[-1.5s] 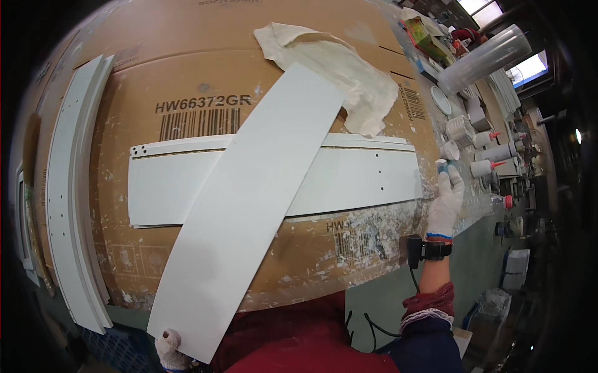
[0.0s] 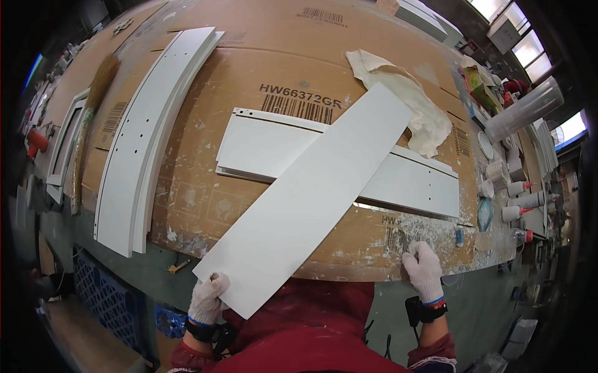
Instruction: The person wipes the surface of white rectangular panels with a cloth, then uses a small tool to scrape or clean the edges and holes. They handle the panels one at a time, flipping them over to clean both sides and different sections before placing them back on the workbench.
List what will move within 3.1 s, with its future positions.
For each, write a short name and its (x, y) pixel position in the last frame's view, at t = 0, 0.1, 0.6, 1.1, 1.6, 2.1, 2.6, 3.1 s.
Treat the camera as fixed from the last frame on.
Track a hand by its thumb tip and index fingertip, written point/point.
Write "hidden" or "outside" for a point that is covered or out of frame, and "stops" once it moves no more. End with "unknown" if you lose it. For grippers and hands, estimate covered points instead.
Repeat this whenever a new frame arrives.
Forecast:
plain white rectangular panel: (308, 198) (305, 198) (313, 191) (321, 194) (317, 193) (328, 195) (312, 186) (304, 197)
small metal scraper blade: (405, 242) (403, 237) (425, 167) (435, 110) (409, 110) (390, 87) (270, 196) (281, 208)
left hand: (224, 278)/(222, 270) (224, 282)/(225, 274) (207, 279)/(214, 276) (206, 289)/(207, 283) (212, 283)/(213, 277) (209, 292)/(211, 282) (189, 261)/(243, 239) (195, 249)/(240, 229)
right hand: (408, 253)/(411, 251) (405, 248)/(408, 245) (260, 260)/(255, 254) (429, 114)/(431, 114) (414, 121)/(414, 121) (395, 94)/(398, 94) (282, 211)/(281, 207) (292, 230)/(289, 230)

